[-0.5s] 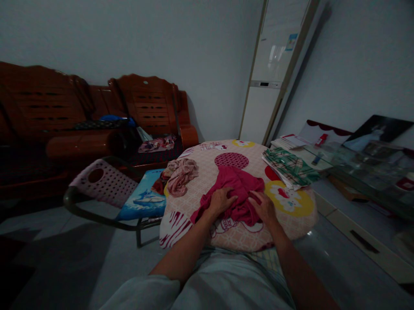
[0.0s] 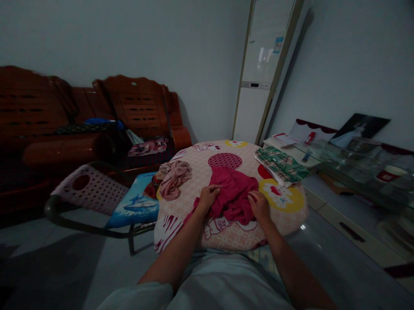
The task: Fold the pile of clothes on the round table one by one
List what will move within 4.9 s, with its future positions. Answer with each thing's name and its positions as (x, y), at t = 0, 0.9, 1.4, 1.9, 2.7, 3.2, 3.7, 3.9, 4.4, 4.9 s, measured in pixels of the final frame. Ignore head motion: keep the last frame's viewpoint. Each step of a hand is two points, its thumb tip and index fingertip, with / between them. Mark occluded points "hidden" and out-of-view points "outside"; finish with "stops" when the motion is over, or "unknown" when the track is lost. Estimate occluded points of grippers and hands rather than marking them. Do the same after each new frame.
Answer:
magenta shirt: (232, 195) (233, 194) (226, 193) (227, 196) (232, 185) (230, 189) (234, 164) (229, 150) (220, 162) (218, 175)
left hand: (219, 191)/(223, 188) (221, 195)/(226, 192) (224, 194)/(230, 184) (224, 193)/(227, 193) (206, 175)/(211, 174) (215, 179)/(217, 180) (192, 140)/(193, 141) (178, 118)/(178, 119) (187, 138)/(186, 135) (184, 177)/(184, 175)
right hand: (249, 195)/(246, 193) (262, 192)/(260, 185) (231, 204)/(223, 200) (238, 207)/(245, 192) (241, 172)/(238, 161) (235, 186)/(236, 188) (269, 147)/(271, 147) (282, 127)/(282, 127) (250, 130)/(249, 122) (245, 184)/(248, 188)

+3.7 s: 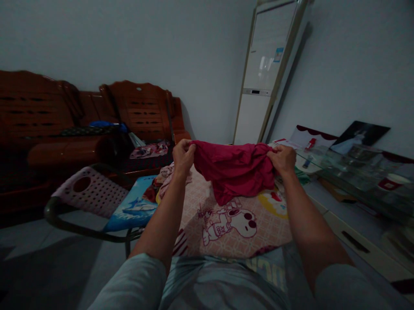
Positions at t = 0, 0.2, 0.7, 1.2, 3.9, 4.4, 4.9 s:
magenta shirt: (234, 169) (230, 155) (220, 166) (218, 179) (224, 164) (226, 179) (225, 179)
left hand: (193, 145)/(194, 145) (180, 123)/(181, 124) (189, 142)/(187, 139) (184, 181)/(184, 179) (188, 164)/(188, 166) (186, 188)/(185, 195) (182, 196)/(182, 200)
right hand: (270, 152)/(271, 153) (282, 133)/(283, 133) (251, 136)/(250, 127) (245, 189)/(249, 193) (260, 159)/(263, 157) (266, 183)/(268, 180) (274, 188)/(276, 189)

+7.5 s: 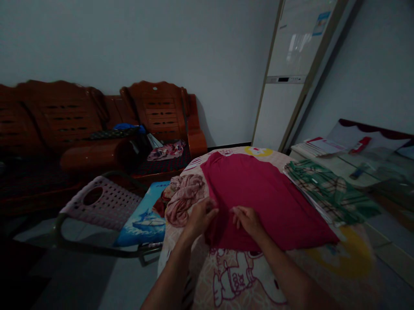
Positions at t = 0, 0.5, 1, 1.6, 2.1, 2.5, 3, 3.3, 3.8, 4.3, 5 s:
magenta shirt: (259, 201) (262, 202) (260, 201) (263, 201) (267, 201) (266, 202) (267, 201) (266, 202) (263, 202) (247, 207) (246, 212)
right hand: (233, 210)/(230, 218) (234, 211)/(231, 203) (236, 209)/(231, 199) (246, 223)/(237, 215) (255, 226)/(247, 218) (242, 217)/(239, 214) (223, 240)/(219, 232) (226, 241)/(219, 232) (223, 242)/(219, 241) (199, 258)/(197, 257) (275, 189)/(275, 185)

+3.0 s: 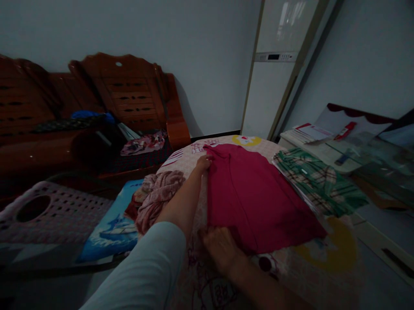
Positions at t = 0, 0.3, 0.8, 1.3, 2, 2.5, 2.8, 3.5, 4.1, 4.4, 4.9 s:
magenta shirt: (255, 196) (254, 197) (251, 197) (234, 205) (233, 209) (229, 208) (228, 209) (227, 207) (228, 208) (228, 207) (228, 203)
left hand: (211, 163)/(213, 157) (212, 162)/(214, 158) (207, 165)/(208, 156) (195, 170)/(196, 160) (248, 192)/(246, 181) (252, 198)/(257, 186) (252, 198)/(259, 191) (252, 199)/(259, 192) (253, 199)/(259, 191) (252, 197)/(257, 186) (252, 194)/(255, 189)
right hand: (206, 246)/(203, 237) (209, 248)/(201, 238) (206, 249)/(202, 249) (177, 274)/(174, 273) (264, 183)/(264, 178) (251, 169)/(257, 174) (250, 163)/(252, 167) (257, 152)/(256, 148) (261, 156)/(261, 156) (269, 172)/(267, 174) (298, 216)/(298, 219)

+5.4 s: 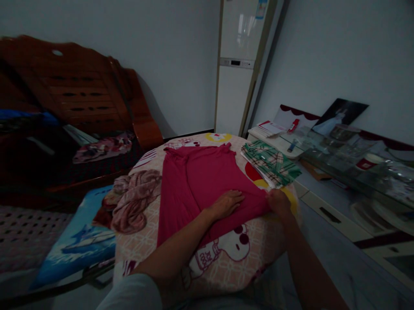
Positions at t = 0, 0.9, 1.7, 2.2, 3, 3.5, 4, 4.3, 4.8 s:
left hand: (240, 205)/(246, 198) (251, 224)/(248, 224) (254, 218)/(260, 216) (252, 218)/(258, 213) (251, 216)/(260, 212) (251, 220)/(260, 215) (230, 209)/(232, 211) (220, 237)/(225, 229) (212, 226)/(215, 227)

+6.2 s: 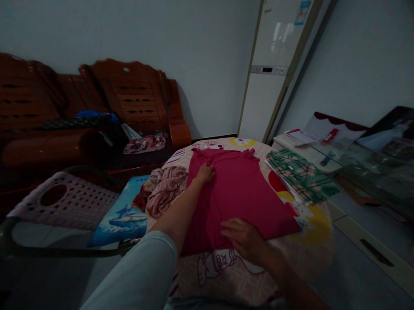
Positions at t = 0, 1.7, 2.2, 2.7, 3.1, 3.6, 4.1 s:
magenta shirt: (230, 196) (224, 190) (223, 196) (218, 199) (219, 197) (217, 196) (216, 193)
right hand: (233, 237)/(221, 233) (266, 207)/(262, 206) (254, 211)/(249, 204) (235, 226)/(227, 214) (225, 220)/(220, 215) (221, 219)/(218, 203) (228, 212)/(222, 204)

